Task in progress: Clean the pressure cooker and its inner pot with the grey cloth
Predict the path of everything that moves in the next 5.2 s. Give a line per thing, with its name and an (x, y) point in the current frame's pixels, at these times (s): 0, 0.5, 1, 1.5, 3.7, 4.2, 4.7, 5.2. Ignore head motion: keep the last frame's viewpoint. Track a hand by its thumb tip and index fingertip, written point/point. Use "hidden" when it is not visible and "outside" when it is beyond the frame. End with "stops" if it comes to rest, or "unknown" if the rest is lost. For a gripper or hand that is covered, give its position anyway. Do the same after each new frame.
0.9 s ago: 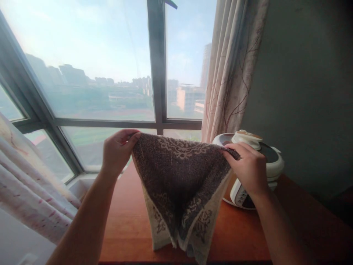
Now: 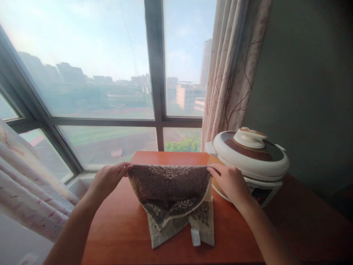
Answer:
grey patterned cloth: (174, 200) (174, 199) (175, 188) (172, 156) (180, 194) (183, 191) (190, 187) (194, 186)
left hand: (131, 167)/(132, 169) (133, 165)/(134, 167) (124, 143)/(123, 140) (115, 131)/(111, 118) (176, 124)/(173, 129) (173, 134)/(176, 134) (177, 159)/(188, 156) (177, 169)/(182, 170)
right hand: (209, 168)/(208, 170) (212, 165)/(210, 166) (220, 148)/(217, 145) (227, 131)/(227, 121) (196, 128)/(193, 129) (189, 140)/(189, 140) (199, 140)/(199, 139) (207, 140)/(208, 140)

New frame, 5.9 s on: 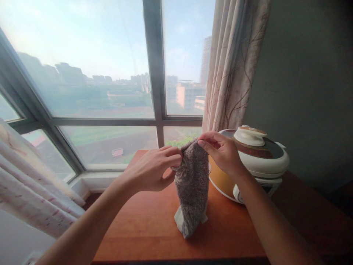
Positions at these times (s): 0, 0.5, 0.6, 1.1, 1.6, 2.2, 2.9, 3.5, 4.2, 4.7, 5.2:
grey patterned cloth: (192, 188) (193, 191) (193, 190) (187, 182) (192, 181) (194, 182) (195, 189) (191, 188) (191, 183) (182, 204) (181, 196)
left hand: (172, 171)/(176, 173) (176, 180)/(176, 182) (180, 184)/(178, 187) (171, 153)/(173, 149) (167, 162)/(173, 166) (172, 173)/(169, 175) (179, 161)/(170, 167) (167, 167)/(166, 165) (168, 134)/(175, 130) (169, 161)/(170, 161) (167, 157)/(169, 157)
right hand: (199, 142)/(199, 143) (198, 148)/(197, 147) (197, 147)/(196, 147) (210, 141)/(211, 139) (207, 136)/(209, 134) (203, 140)/(204, 139) (201, 151)/(202, 151) (201, 157)/(203, 158) (233, 123)/(232, 116) (194, 155)/(190, 156) (194, 157)/(190, 156)

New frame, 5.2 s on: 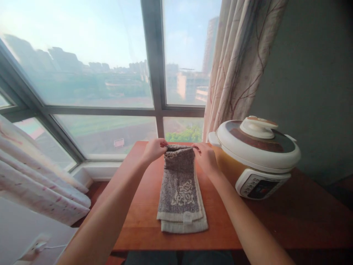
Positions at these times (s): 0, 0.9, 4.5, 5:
grey patterned cloth: (181, 188) (180, 206) stops
white and gold pressure cooker: (254, 160) (254, 160) (161, 142) (141, 143)
left hand: (166, 149)/(169, 149) (160, 203)/(165, 199) (133, 124)/(134, 130) unknown
right hand: (195, 149)/(191, 148) (205, 211)/(198, 210) (193, 128)/(190, 129) (176, 132)/(174, 134)

